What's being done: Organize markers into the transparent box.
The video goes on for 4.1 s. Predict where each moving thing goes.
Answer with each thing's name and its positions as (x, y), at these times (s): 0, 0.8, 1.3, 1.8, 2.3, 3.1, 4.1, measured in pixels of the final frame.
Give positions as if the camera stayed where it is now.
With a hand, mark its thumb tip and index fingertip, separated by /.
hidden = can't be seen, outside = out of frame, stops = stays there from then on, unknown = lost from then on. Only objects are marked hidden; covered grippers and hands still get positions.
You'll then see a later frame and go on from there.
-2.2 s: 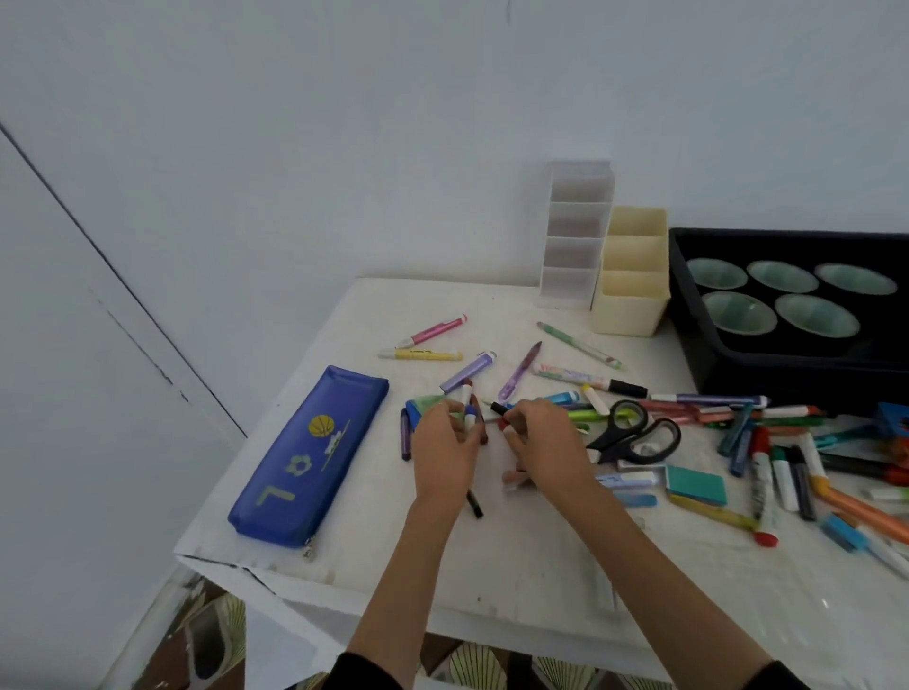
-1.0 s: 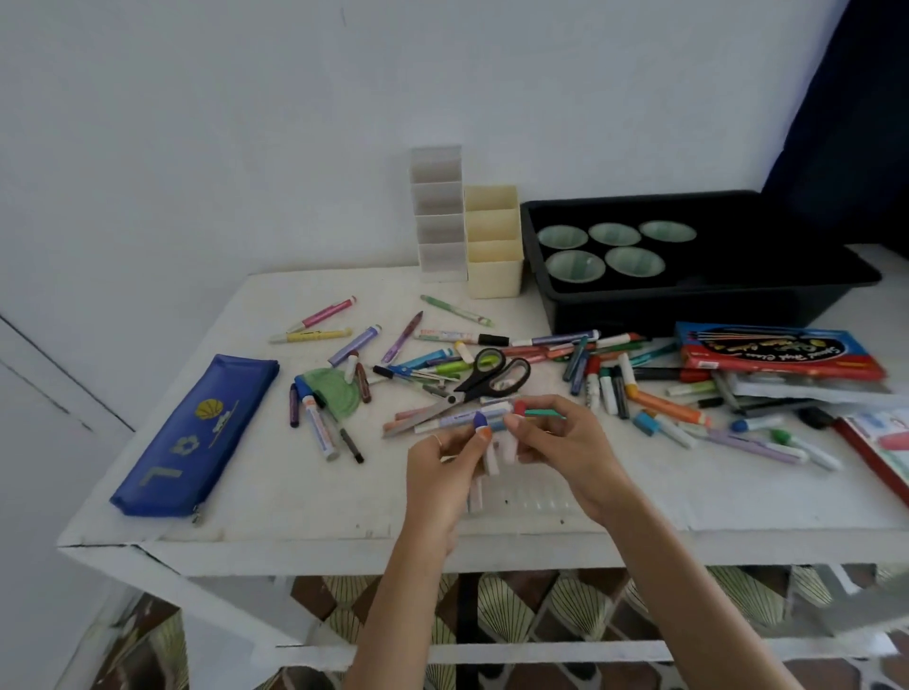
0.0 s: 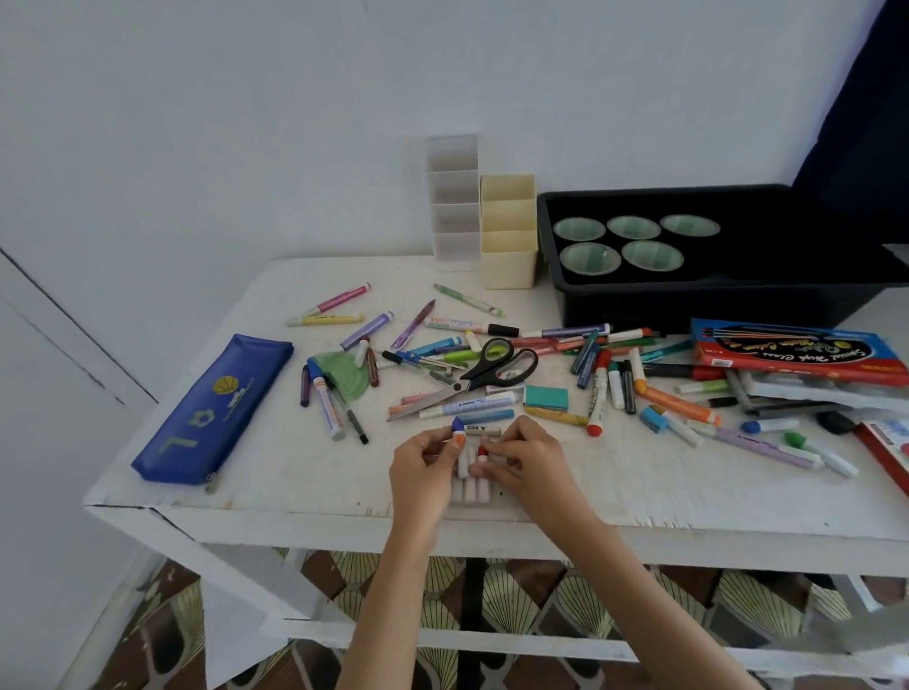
dark blue oil pastel: (460, 445) (507, 455) (499, 478) stops
left hand: (457, 431)/(459, 427) (486, 437)/(488, 421) (481, 455)/(486, 438) (480, 454)/(488, 437) (475, 446)/(482, 427) (392, 385)/(404, 374) (362, 345)/(360, 336)
right hand: (471, 465)/(476, 441) (505, 426)/(508, 407) (493, 446)/(495, 432) (492, 448)/(489, 441) (491, 462)/(489, 444) (444, 405)/(431, 402) (412, 357)/(397, 355)

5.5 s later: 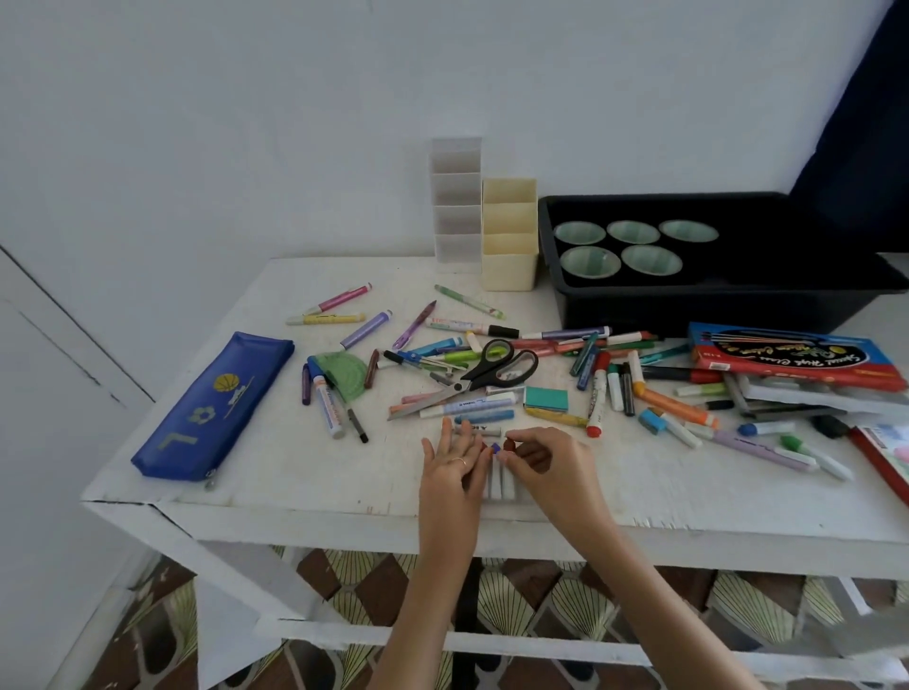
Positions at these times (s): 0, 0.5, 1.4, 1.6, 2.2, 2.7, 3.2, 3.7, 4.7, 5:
yellow oil pastel: (473, 341) (473, 341) (470, 336) (469, 335) (479, 329) (526, 418) (520, 466) hidden hidden hidden
left hand: (486, 448)/(482, 425) (493, 447)/(485, 427) (431, 337)/(440, 336) (426, 329)/(433, 327) (437, 366)/(444, 368) (500, 432)/(505, 412) (503, 457)/(508, 424) (503, 457)/(509, 424) (604, 383)/(600, 363) (620, 368)/(608, 350)
right hand: (499, 452)/(503, 434) (504, 461)/(512, 457) (481, 344)/(466, 344) (471, 323)/(470, 319) (475, 326)/(482, 313) (517, 408)/(526, 389) (508, 457)/(519, 428) (515, 464)/(516, 455) (646, 377)/(648, 370) (637, 374)/(650, 369)

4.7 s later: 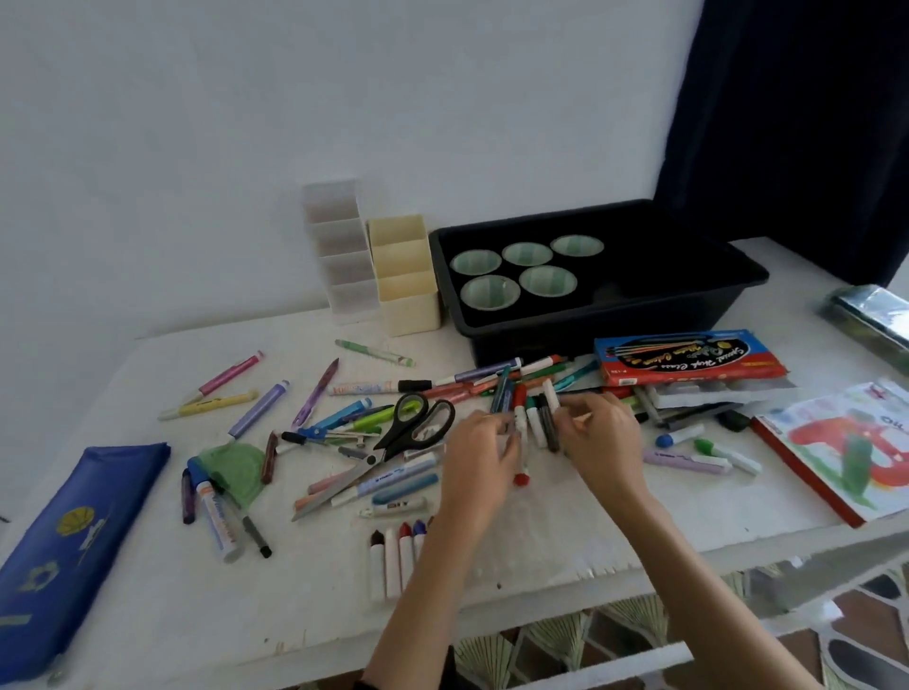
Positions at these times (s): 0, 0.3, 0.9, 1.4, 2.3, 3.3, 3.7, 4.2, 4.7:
dark green oil pastel: (535, 423) (536, 423) (536, 401) (507, 468) (463, 537) hidden hidden hidden hidden
yellow-orange oil pastel: (552, 400) (551, 399) (552, 391) (543, 445) (501, 533) (484, 538) (476, 530) (479, 536) hidden
left hand: (521, 427)/(514, 404) (536, 403)/(522, 384) (541, 399)/(537, 380) (513, 455)/(499, 437) (459, 526)/(453, 491) (472, 556)/(458, 504) (466, 558)/(457, 510) (465, 535)/(455, 484) (492, 506)/(487, 462)
right hand: (561, 409)/(563, 399) (554, 405)/(565, 395) (562, 402)/(561, 400) (556, 447)/(549, 441) (493, 539)/(502, 505) (480, 540)/(486, 491) (481, 557)/(478, 541) (490, 529)/(480, 504) (536, 505)/(519, 488)

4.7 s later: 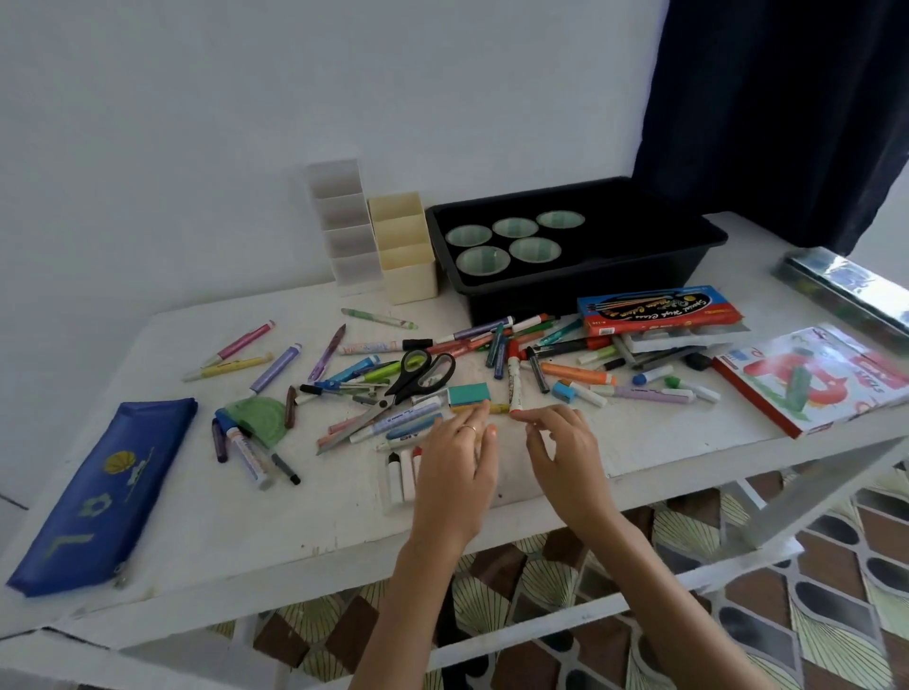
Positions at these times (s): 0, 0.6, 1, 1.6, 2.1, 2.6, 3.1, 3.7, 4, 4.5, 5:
red-orange oil pastel: (530, 322) (530, 322) (523, 325) (528, 336) (526, 356) (512, 405) (503, 457) (499, 478) hidden hidden hidden
left hand: (493, 421)/(487, 390) (516, 346)/(516, 332) (504, 330)/(503, 316) (509, 346)/(503, 338) (487, 364)/(485, 343) (468, 425)/(475, 407) (486, 463)/(476, 422) (488, 463)/(473, 426) (485, 457)/(469, 424) (501, 407)/(488, 377) (523, 389)/(513, 367)
right hand: (529, 426)/(515, 414) (561, 347)/(545, 334) (543, 321)/(522, 303) (547, 328)/(529, 318) (530, 359)/(521, 343) (514, 408)/(530, 388) (500, 447)/(497, 415) (495, 458)/(495, 437) (500, 463)/(493, 431) (565, 415)/(549, 396) (580, 388)/(565, 367)

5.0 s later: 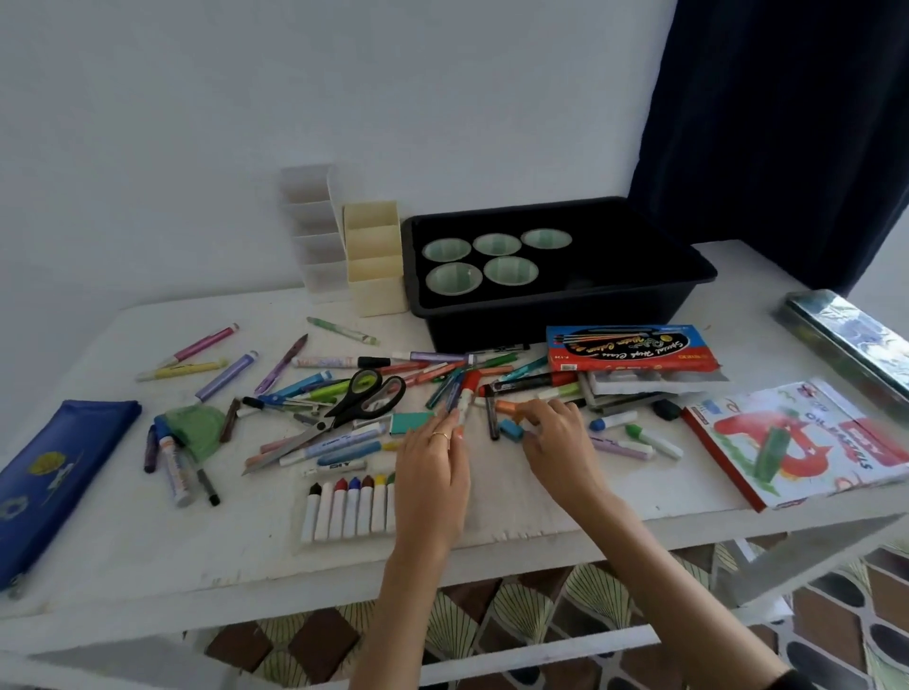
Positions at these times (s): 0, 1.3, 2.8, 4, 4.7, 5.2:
light green oil pastel: (653, 441) (653, 441) (653, 441) (581, 423) (462, 475) (444, 492)
blue oil pastel: (614, 420) (614, 420) (614, 420) (544, 420) (414, 467) (404, 481)
left hand: (457, 429)/(454, 402) (423, 499)/(416, 454) (594, 415)/(590, 404) (542, 425)/(535, 405) (398, 456)/(398, 456) (390, 473)/(394, 471)
right hand: (530, 429)/(519, 404) (428, 485)/(436, 462) (658, 427)/(644, 407) (579, 428)/(574, 403) (451, 471)/(465, 445) (436, 482)/(444, 448)

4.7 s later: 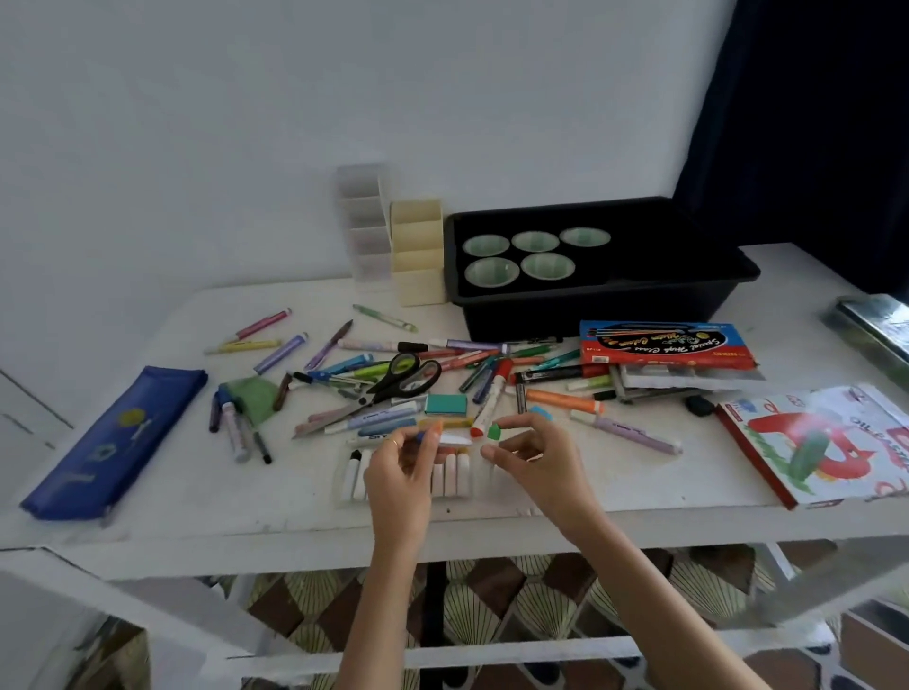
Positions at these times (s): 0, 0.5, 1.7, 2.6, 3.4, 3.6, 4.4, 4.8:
light green oil pastel: (491, 450) (474, 467) stops
blue oil pastel: (447, 438) (437, 452) (497, 437) hidden (489, 470) stops
red and blue watercolor box: (666, 344) (666, 344) (666, 344) (666, 344) (666, 344) (663, 338) (596, 344) (510, 377)
left hand: (433, 426)/(433, 428) (424, 444)/(428, 442) (463, 444)/(467, 424) (486, 470)/(474, 427) (601, 356)/(590, 335) (616, 340)/(594, 314) (540, 346)/(524, 329) (458, 374)/(440, 346)
right hand: (482, 444)/(496, 423) (466, 456)/(476, 427) (495, 441)/(496, 400) (486, 463)/(481, 437) (684, 359)/(675, 337) (741, 344)/(740, 322) (679, 338)/(679, 334) (579, 372)/(579, 362)

